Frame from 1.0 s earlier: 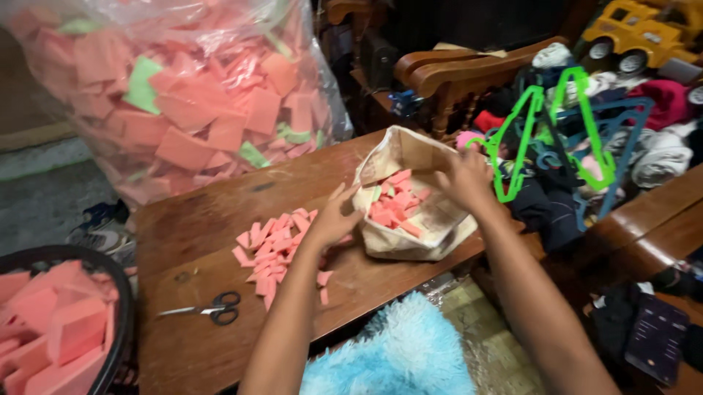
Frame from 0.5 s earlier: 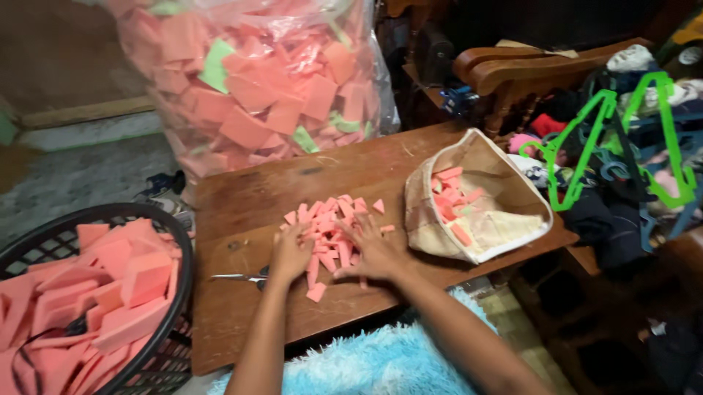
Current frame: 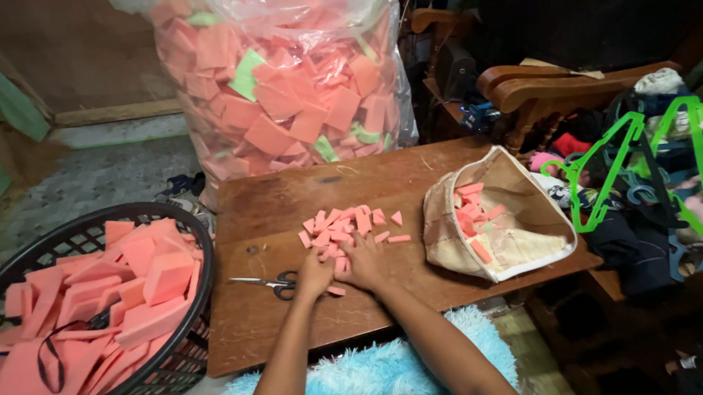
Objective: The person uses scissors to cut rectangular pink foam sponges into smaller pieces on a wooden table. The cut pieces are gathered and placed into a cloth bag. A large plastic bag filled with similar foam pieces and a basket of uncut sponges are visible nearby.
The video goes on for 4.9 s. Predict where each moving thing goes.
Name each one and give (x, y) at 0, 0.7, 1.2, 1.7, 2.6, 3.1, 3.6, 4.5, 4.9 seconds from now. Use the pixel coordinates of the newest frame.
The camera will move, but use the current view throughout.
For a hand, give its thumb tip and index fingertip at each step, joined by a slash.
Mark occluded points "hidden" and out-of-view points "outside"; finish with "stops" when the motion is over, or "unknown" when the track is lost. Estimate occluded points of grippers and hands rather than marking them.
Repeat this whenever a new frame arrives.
handful of pink foam pieces: (338, 248) (346, 234) (450, 171) (477, 199) (463, 204) (474, 204) stops
handful of pink foam pieces: hidden (332, 223) (332, 223) (332, 223) (332, 223) (332, 223) (332, 223) (343, 222) (348, 221)
left hand: (331, 261)/(326, 252) (323, 244)/(322, 240) (392, 214)/(383, 204) (450, 229)/(433, 215) (417, 212)/(420, 206) (407, 224)/(405, 215) (380, 293)/(345, 255) (355, 251)/(321, 209) (355, 247)/(334, 207)
right hand: (335, 269)/(335, 240) (351, 243)/(349, 238) (457, 172)/(448, 170) (485, 205)/(489, 202) (463, 240)/(462, 196) (428, 202)/(433, 182) (358, 252)/(386, 226) (373, 226)/(392, 206) (370, 216)/(388, 199)

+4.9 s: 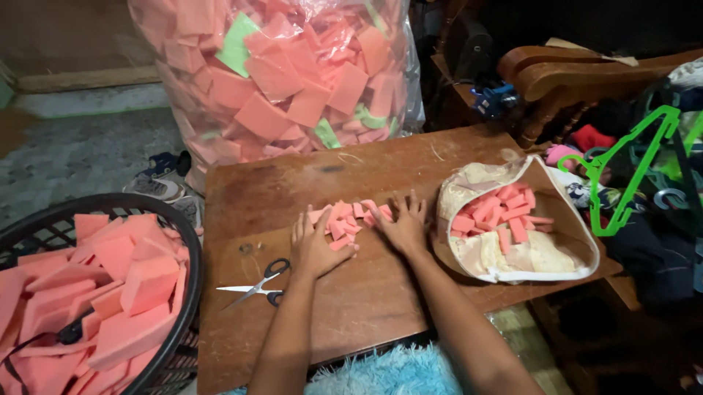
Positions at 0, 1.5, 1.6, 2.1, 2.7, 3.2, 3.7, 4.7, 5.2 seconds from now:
beige cloth bag: (516, 222) (516, 222) (516, 222) (517, 224) (499, 225) (497, 222) (506, 225) stops
handful of pink foam pieces: (347, 219) (366, 236) (378, 226) (511, 187) (467, 213) (476, 218) stops
left hand: (354, 251)/(332, 205) (328, 232)/(328, 228) (346, 234)/(339, 224) (462, 251)/(468, 228) (429, 230)/(426, 190) (425, 238)/(429, 205) (379, 252)/(383, 218) (325, 234)/(314, 201) (317, 233)/(319, 213)
right hand: (371, 215)/(391, 196) (357, 236)/(364, 240) (369, 227)/(375, 229) (493, 184)/(497, 190) (434, 236)/(439, 200) (446, 212)/(446, 222) (396, 259)/(392, 238) (376, 217)/(375, 214) (321, 237)/(327, 205)

